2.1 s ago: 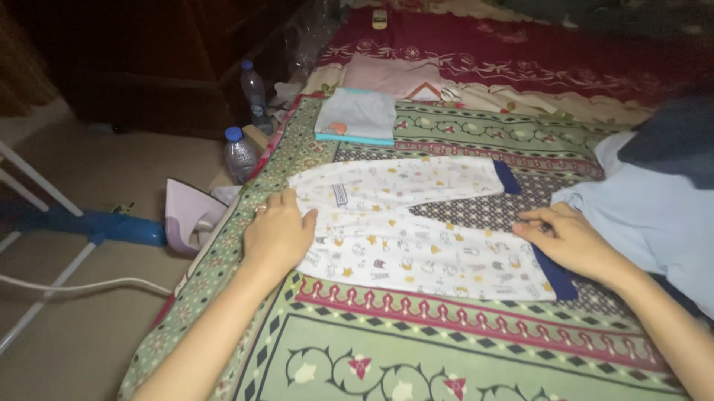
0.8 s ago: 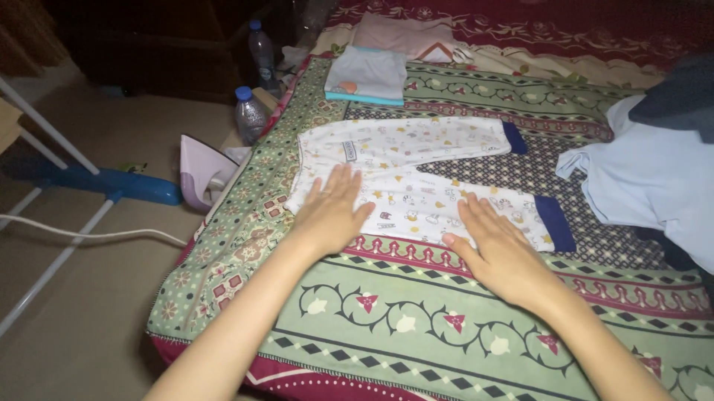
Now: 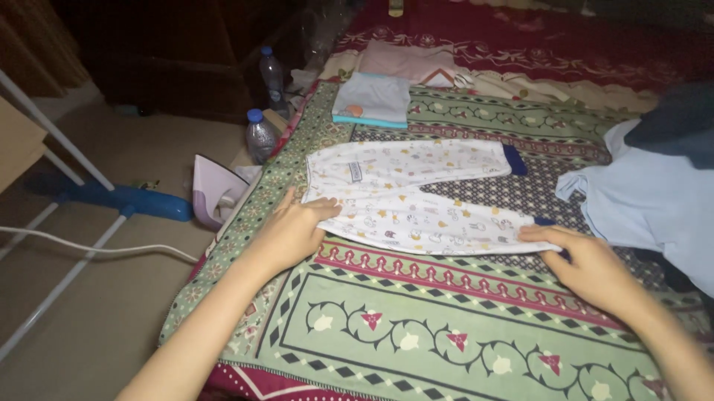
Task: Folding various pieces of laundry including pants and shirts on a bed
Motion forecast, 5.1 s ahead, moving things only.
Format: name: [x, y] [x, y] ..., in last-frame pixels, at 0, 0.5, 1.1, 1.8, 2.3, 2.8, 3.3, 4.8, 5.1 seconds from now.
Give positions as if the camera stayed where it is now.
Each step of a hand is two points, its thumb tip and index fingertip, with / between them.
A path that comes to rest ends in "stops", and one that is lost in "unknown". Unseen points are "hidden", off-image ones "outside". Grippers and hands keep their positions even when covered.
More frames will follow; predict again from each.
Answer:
white patterned baby pants with navy cuffs: [413, 195] [422, 135] [414, 157] [413, 158] [418, 161] [418, 161] [418, 161] [385, 162] [385, 164]
left hand: [317, 228]/[341, 207] [326, 134]/[327, 138] [319, 149]/[306, 138] [406, 189]/[425, 181] [406, 192]/[414, 189] [395, 159]/[379, 149] [437, 172]/[418, 152] [402, 156]/[404, 141] [446, 192]/[430, 159]
right hand: [548, 255]/[520, 236] [521, 109]/[526, 111] [514, 149]/[517, 140] [511, 160]/[516, 161] [519, 167]/[528, 151] [444, 155]/[447, 147] [497, 162]/[521, 154] [428, 148]/[427, 145] [456, 145]/[459, 144]

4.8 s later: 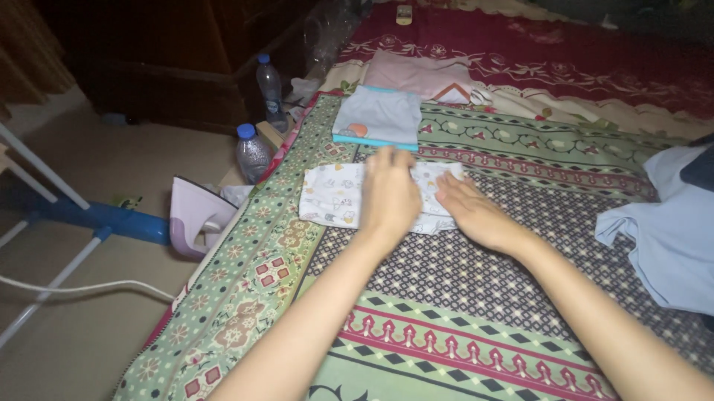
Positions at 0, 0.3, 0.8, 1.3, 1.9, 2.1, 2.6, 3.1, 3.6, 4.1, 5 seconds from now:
white patterned baby pants with navy cuffs: [390, 198] [391, 197] [440, 203] [445, 214] [441, 209] [441, 190] [439, 213] [442, 212] [430, 273] [435, 271] [455, 293]
left hand: [411, 189]/[413, 172] [461, 234]/[442, 193] [505, 221]/[485, 185] [420, 173]/[423, 176] [427, 202]/[398, 191] [421, 167]/[408, 154] [403, 174]/[402, 191] [419, 195]/[405, 184] [378, 210]/[389, 244] [446, 280]/[428, 241] [412, 359]/[372, 310]
right hand: [442, 184]/[439, 176] [471, 175]/[474, 173] [499, 185]/[515, 153] [438, 173]/[437, 157] [447, 185]/[461, 165] [468, 205]/[480, 182] [504, 211]/[503, 205] [470, 191]/[479, 182] [492, 326]/[487, 320] [446, 193]/[458, 195] [489, 190]/[441, 173]

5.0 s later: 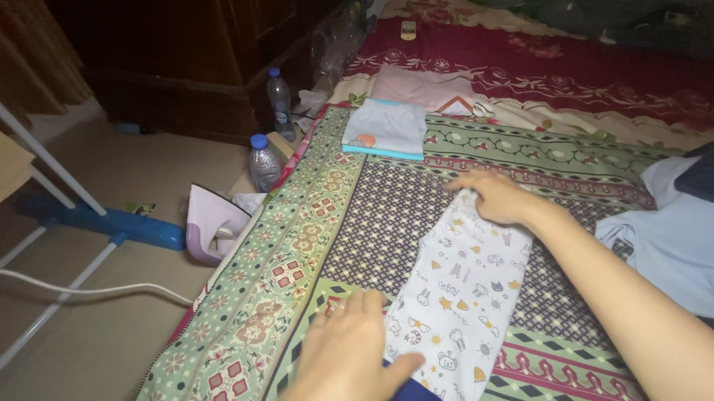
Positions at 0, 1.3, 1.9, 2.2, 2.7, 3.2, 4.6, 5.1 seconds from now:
white patterned baby pants with navy cuffs: [460, 292] [437, 271] [439, 264] [430, 267] [434, 271] [429, 258] [476, 300] [471, 265]
left hand: [419, 353]/[380, 308] [392, 321]/[362, 300] [380, 304]/[377, 276] [367, 311]/[359, 279] [355, 317]/[358, 288] [467, 356]/[456, 291] outside [448, 242]/[430, 242]
right hand: [491, 195]/[445, 179] [455, 175]/[440, 173] [465, 163]/[463, 161] [457, 172]/[452, 170] [457, 175]/[451, 173] [465, 194]/[460, 177] outside/[501, 389] [493, 279]/[491, 264]

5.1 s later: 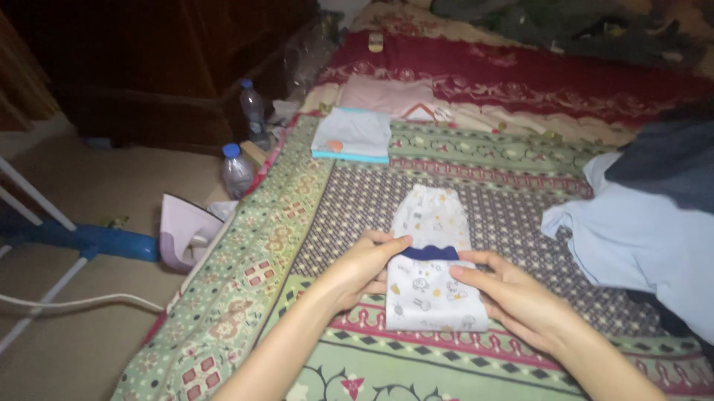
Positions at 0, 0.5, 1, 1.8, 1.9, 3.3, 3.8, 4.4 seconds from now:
white patterned baby pants with navy cuffs: [434, 262] [436, 270] [435, 273] [436, 270] [436, 270] [436, 224] [437, 225] [432, 212]
left hand: [412, 241]/[397, 242] [401, 281]/[392, 243] [425, 310]/[416, 263] [395, 307]/[413, 267] [398, 295]/[412, 266] [413, 208]/[399, 188] [406, 209]/[384, 195] [413, 209]/[399, 212]
right hand: [453, 273]/[453, 260] [461, 306]/[484, 257] [461, 304]/[457, 261] [481, 326]/[452, 271] [477, 322]/[450, 270] [455, 197]/[466, 186] [462, 210]/[476, 199] [451, 217]/[448, 213]

